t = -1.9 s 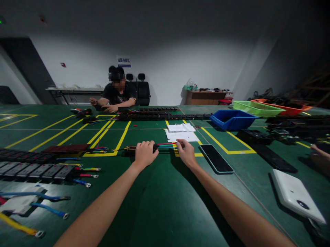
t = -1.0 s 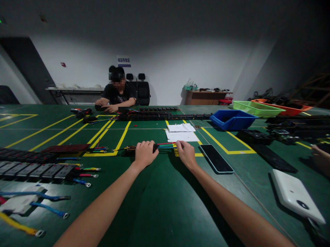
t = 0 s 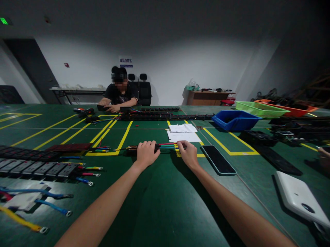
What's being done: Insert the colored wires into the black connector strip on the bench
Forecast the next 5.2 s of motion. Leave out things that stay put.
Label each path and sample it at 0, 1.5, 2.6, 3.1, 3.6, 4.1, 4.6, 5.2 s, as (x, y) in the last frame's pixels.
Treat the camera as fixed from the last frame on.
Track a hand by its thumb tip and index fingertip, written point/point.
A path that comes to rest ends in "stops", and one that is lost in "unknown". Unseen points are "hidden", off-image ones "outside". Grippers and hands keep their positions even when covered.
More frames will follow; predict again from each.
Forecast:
right hand: (179, 142)/(177, 143) (180, 141)/(181, 148) (178, 141)/(183, 152) (178, 142)/(183, 152) (177, 142)/(183, 151) (177, 142)/(184, 151) (176, 144)/(183, 153) (177, 143)/(181, 152)

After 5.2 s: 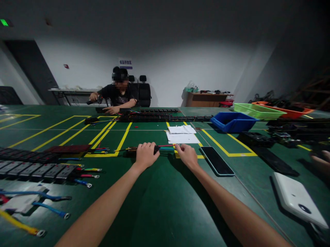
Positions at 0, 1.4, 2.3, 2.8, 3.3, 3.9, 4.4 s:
right hand: (176, 144)/(180, 154) (176, 143)/(178, 145) (180, 148)/(180, 145) (180, 147)/(179, 146) (178, 148)/(178, 142) (178, 147)/(179, 147) (179, 147)/(179, 147)

